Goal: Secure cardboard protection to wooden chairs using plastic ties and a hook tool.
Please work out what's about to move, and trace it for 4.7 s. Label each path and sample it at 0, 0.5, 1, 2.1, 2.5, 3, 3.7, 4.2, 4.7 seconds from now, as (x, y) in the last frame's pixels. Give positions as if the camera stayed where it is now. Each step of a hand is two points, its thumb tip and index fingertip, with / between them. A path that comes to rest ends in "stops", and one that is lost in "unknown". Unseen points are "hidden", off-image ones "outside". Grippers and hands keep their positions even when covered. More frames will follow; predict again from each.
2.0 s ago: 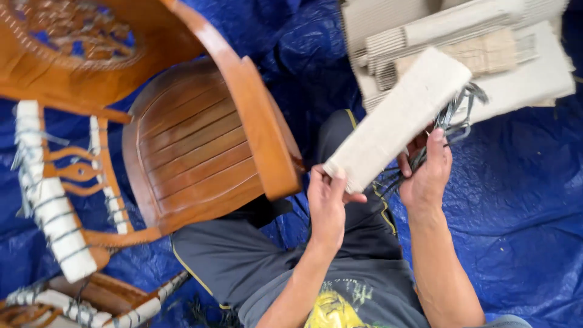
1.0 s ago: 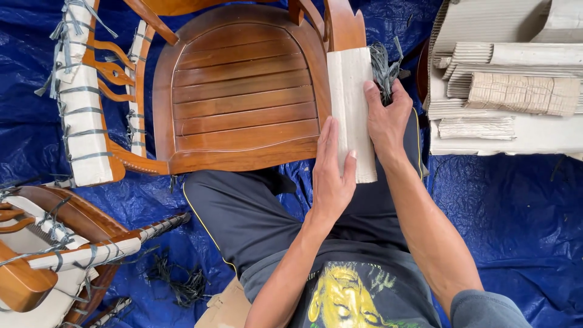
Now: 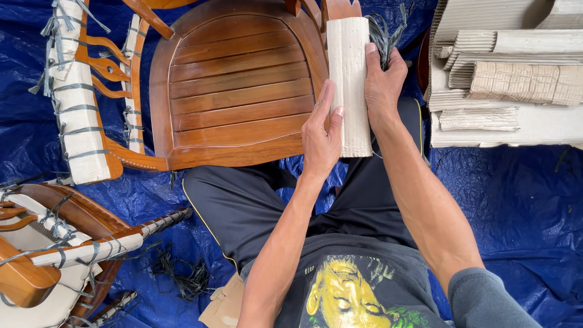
bundle of gray plastic ties: (384, 42) (385, 45) (387, 49) (442, 80) (393, 137) (317, 150) (300, 153) (244, 84) (244, 84)
single gray plastic tie: hidden hidden hidden hidden hidden (252, 133) (162, 145) (180, 182) (433, 133)
left hand: (341, 108)/(329, 81) (337, 109)/(330, 86) (336, 112)/(332, 87) (352, 112)/(331, 83) (313, 132)/(315, 128) (244, 174)/(246, 161) (98, 129)/(100, 129) (169, 183)/(171, 185) (308, 141)/(297, 122)
right hand: (371, 44)/(366, 47) (374, 51)/(367, 52) (373, 55)/(370, 59) (470, 68)/(446, 70) (407, 178)/(381, 179) (301, 175)/(287, 182) (283, 179)/(277, 189) (201, 139)/(213, 122) (412, 139)/(406, 134)

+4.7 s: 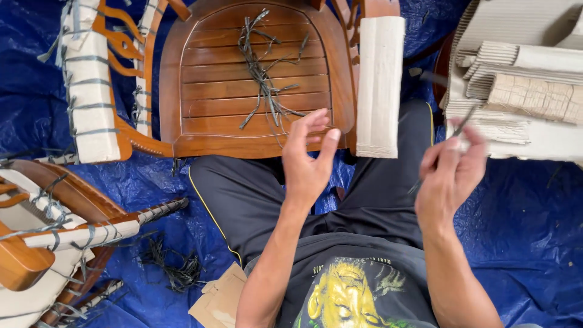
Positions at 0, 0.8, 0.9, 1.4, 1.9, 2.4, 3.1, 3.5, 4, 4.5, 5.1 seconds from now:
folded white cardboard strip: (379, 87) (393, 80) (392, 80) (405, 74) stops
single gray plastic tie: (458, 130) (405, 107) (399, 105) (391, 131) (339, 144) (392, 127) (347, 117) (377, 114) (416, 120) (391, 114) (389, 111)
left hand: (334, 131)/(324, 111) (360, 117)/(354, 95) (360, 117)/(351, 95) (344, 122)/(351, 127) (355, 146)/(355, 141) (332, 120)/(334, 114) (334, 111)/(338, 109) (375, 124)/(376, 115) (416, 116)/(416, 113) (386, 118)/(391, 102) (382, 112)/(377, 113)
right hand: (436, 136)/(431, 130) (396, 116)/(388, 118) (398, 114)/(387, 115) (376, 125)/(376, 126) (364, 147)/(362, 141) (404, 125)/(397, 124) (410, 120)/(406, 121) (382, 110)/(382, 109) (386, 121)/(385, 124) (397, 115)/(389, 115) (386, 111)/(398, 110)

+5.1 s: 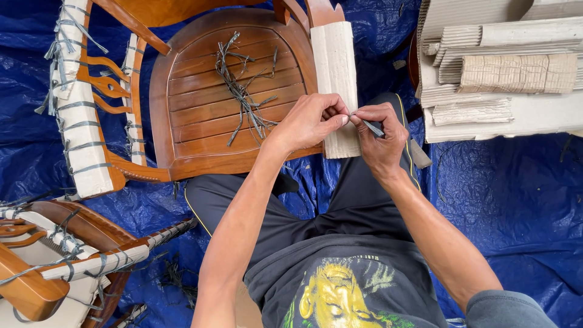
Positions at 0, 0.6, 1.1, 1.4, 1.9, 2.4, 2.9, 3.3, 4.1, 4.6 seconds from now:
single gray plastic tie: (353, 117) (348, 119) (348, 123) (352, 119) (356, 121) (358, 120) (347, 119) (365, 116) (350, 126) (351, 120)
left hand: (346, 118)/(344, 119) (340, 121)/(333, 119) (339, 120)/(332, 117) (340, 118)/(335, 114) (346, 109)/(342, 112) (345, 109)/(339, 112) (337, 120)/(330, 118) (371, 110)/(360, 104) (348, 124)/(346, 105) (346, 115)/(352, 108)
right hand: (351, 117)/(362, 114) (351, 116)/(357, 117) (359, 119)/(364, 121) (371, 120)/(369, 120) (380, 114)/(368, 123) (363, 124)/(359, 120) (364, 108)/(363, 112) (354, 121)/(354, 117) (357, 125)/(355, 119) (354, 116)/(360, 112)

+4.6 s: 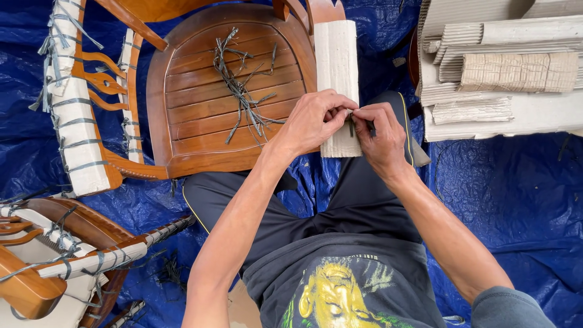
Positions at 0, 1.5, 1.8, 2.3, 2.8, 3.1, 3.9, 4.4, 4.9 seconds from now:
bundle of gray plastic ties: (238, 90) (238, 90) (238, 90) (238, 90) (238, 90) (238, 90) (265, 144) (269, 126) (264, 142)
left hand: (346, 116)/(352, 108) (322, 103)/(321, 102) (299, 120)/(296, 116) (258, 139)/(246, 129) (257, 155)/(247, 144) (261, 161)/(253, 151) (252, 121)/(260, 123) (234, 99)/(249, 101) (260, 142)/(272, 139)
right hand: (353, 116)/(360, 112) (356, 100)/(356, 89) (388, 104)/(386, 96) (411, 154)/(407, 152) (268, 188)/(266, 185) (277, 170)/(273, 169) (275, 166)/(275, 177) (292, 167)/(289, 176) (273, 179)/(276, 177)

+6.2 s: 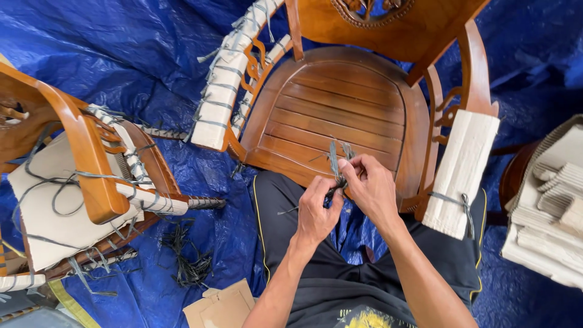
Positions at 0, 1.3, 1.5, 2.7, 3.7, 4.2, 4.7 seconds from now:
bundle of gray plastic ties: (337, 178) (331, 190) (338, 194) (317, 120) stops
single gray plastic tie: hidden (335, 165) (364, 157) (370, 167) (463, 184) (454, 187) (452, 184)
left hand: (339, 191)/(336, 185) (325, 201)/(321, 203) (333, 207)/(329, 207) (358, 148)/(375, 163) (417, 173)/(424, 178) (439, 164)/(448, 167) (440, 160)/(452, 166)
right hand: (342, 163)/(351, 169) (337, 151)/(333, 159) (378, 131)/(369, 140) (381, 179)/(376, 187) (477, 198)/(458, 203) (492, 202)/(453, 204) (470, 206)/(457, 207)

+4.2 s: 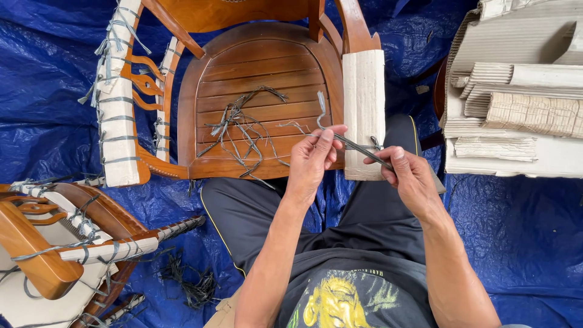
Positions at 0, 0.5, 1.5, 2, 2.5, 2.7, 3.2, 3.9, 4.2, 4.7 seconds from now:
single gray plastic tie: (357, 147) (356, 143) (336, 130) (342, 120) (390, 111) (387, 113) (381, 103) (365, 106) (377, 109) (369, 117)
left hand: (330, 132)/(346, 129) (330, 128)/(348, 126) (346, 131)/(347, 124) (333, 120)/(324, 124) (358, 126)/(350, 121) (371, 128)/(363, 122) (385, 123)/(382, 116) (368, 115)/(371, 98) (372, 118)/(370, 112) (367, 98)/(373, 97)
right hand: (395, 147)/(368, 161) (383, 157)/(375, 161) (376, 125)/(372, 121) (410, 118)/(403, 119) (404, 115)/(398, 110) (384, 110)/(378, 106) (368, 110)/(375, 104) (370, 108)/(366, 113) (378, 103)/(371, 111) (379, 115)/(373, 110)

